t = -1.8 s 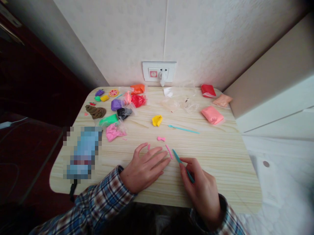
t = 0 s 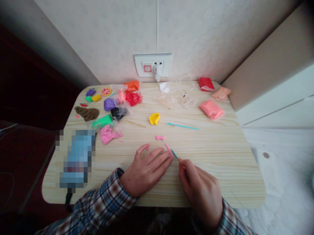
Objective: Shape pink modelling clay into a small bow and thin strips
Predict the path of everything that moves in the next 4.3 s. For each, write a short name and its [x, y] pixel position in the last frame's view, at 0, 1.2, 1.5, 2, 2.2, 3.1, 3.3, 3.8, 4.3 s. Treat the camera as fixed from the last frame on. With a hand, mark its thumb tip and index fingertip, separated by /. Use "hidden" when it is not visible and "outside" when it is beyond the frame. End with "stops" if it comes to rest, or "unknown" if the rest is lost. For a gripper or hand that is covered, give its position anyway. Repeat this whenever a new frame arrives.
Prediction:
teal plastic clay knife: [179, 161] [180, 164] [179, 163] [187, 161] [191, 158] [196, 157] [197, 157] stops
left hand: [167, 167]/[174, 159] [165, 167]/[174, 159] [165, 167]/[174, 159] [164, 167]/[174, 160] [146, 153]/[152, 146] [124, 142]/[124, 141] [150, 147]/[153, 147] [176, 153]/[178, 152] [179, 153]/[180, 155]
right hand: [183, 166]/[179, 170] [183, 167]/[178, 165] [182, 167]/[178, 166] [189, 162]/[185, 159] [193, 162]/[190, 158] [198, 161]/[196, 157] [199, 161]/[197, 157] [200, 158]/[198, 156] [201, 157]/[198, 155]

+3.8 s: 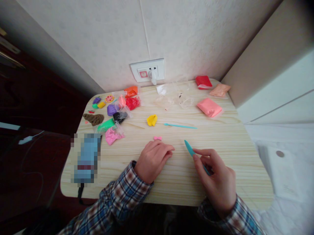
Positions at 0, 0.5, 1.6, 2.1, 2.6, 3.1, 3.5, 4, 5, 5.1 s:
teal plastic clay knife: [194, 154] [194, 154] [194, 155] [182, 157] [188, 154] stops
left hand: [171, 152]/[174, 152] [174, 152]/[176, 154] [168, 143]/[169, 146] [122, 140]/[125, 140] [170, 145]/[174, 143] [171, 147]/[175, 145] [157, 137]/[161, 135] [166, 146]/[171, 141] [162, 139]/[164, 138] [151, 134]/[151, 131]
right hand: [195, 157]/[193, 155] [196, 156]/[194, 154] [195, 157]/[193, 154] [184, 160]/[182, 157] [188, 157]/[187, 155] stops

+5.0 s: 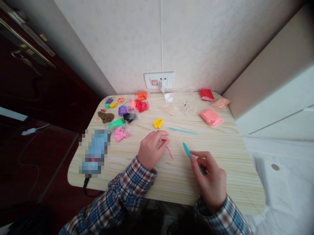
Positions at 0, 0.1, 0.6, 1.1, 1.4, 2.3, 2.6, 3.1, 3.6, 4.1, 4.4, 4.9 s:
teal plastic clay knife: [191, 157] [191, 156] [191, 156] [190, 156] [184, 162] [175, 162] [175, 161] [175, 161] [174, 160] [174, 161] [172, 162] [175, 161]
left hand: [168, 139]/[169, 139] [158, 134]/[159, 131] [143, 136]/[142, 132] [138, 139]/[137, 140] [135, 137]/[138, 137] [146, 146]/[147, 146] [163, 163]/[166, 158] [165, 164]/[169, 156] [164, 163]/[168, 154] [164, 162]/[168, 155] [163, 163]/[168, 157] [166, 165]/[171, 158]
right hand: [192, 157]/[192, 156] [192, 158]/[191, 156] [190, 159]/[191, 156] [190, 158]/[190, 156] [185, 165]/[184, 161] [177, 165]/[174, 164] [176, 164]/[175, 162] [175, 163]/[173, 163] [176, 163]/[174, 164] [175, 162]/[174, 166] [174, 163]/[171, 165] [176, 163]/[174, 165]

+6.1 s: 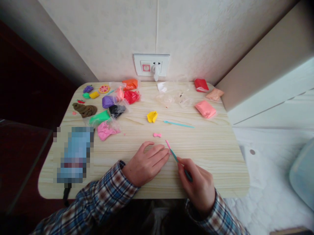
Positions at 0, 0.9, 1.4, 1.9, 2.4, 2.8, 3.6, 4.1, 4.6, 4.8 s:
teal plastic clay knife: [178, 162] [179, 162] [185, 159] [185, 160] [184, 159] [185, 157] [190, 154] [193, 153] stops
left hand: [165, 161]/[171, 156] [166, 161]/[171, 157] [171, 159]/[170, 161] [123, 135]/[123, 137] [123, 136]/[125, 132] [123, 134]/[123, 132] [168, 154]/[171, 152] [176, 153]/[174, 154] [172, 146]/[175, 143] [171, 144]/[173, 142]
right hand: [181, 165]/[176, 164] [181, 164]/[178, 170] [186, 164]/[183, 159] [186, 165]/[184, 160] [185, 163]/[182, 159] [186, 161]/[183, 157] [192, 156]/[190, 153] [195, 156]/[192, 152] stops

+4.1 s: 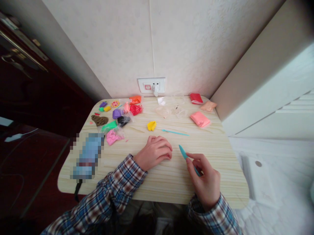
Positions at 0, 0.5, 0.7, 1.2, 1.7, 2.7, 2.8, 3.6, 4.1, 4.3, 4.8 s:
teal plastic clay knife: [187, 158] [187, 158] [187, 157] [179, 158] [180, 158] [174, 160] [174, 159] [169, 158] stops
thin pink clay strip: [170, 153] [167, 151] [167, 151] [161, 152] stops
left hand: [172, 158]/[170, 159] [169, 151]/[171, 148] [168, 150]/[170, 148] [163, 161]/[164, 154] [169, 171]/[171, 156] [159, 167]/[165, 157] [159, 166]/[164, 156] [163, 168]/[162, 149] [161, 162]/[163, 148] [155, 160]/[163, 148] [154, 159]/[163, 148]
right hand: [187, 160]/[186, 158] [188, 159]/[187, 156] [188, 159]/[186, 156] [180, 160]/[178, 157] [179, 160]/[179, 158] [174, 161]/[173, 158] [174, 161]/[174, 158] [170, 159]/[169, 155] [169, 160]/[167, 156] stops

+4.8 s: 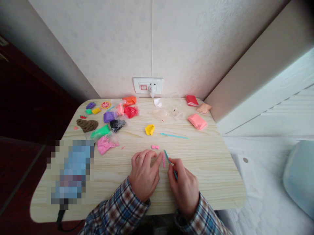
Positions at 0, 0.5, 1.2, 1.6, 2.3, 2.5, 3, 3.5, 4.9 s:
left hand: [155, 167]/[164, 153] [154, 167]/[164, 153] [152, 174]/[164, 159] [153, 171]/[163, 155] [155, 169]/[163, 153] [155, 168]/[162, 152] [154, 167]/[162, 152] [153, 167]/[161, 152] [156, 173]/[160, 162]
right hand: [171, 166]/[167, 163] [173, 165]/[167, 164] [171, 173]/[166, 170] [170, 170]/[165, 165] [170, 166]/[166, 160] [170, 164]/[167, 159] [169, 162]/[165, 157] [170, 162]/[167, 157] [170, 171]/[166, 167]

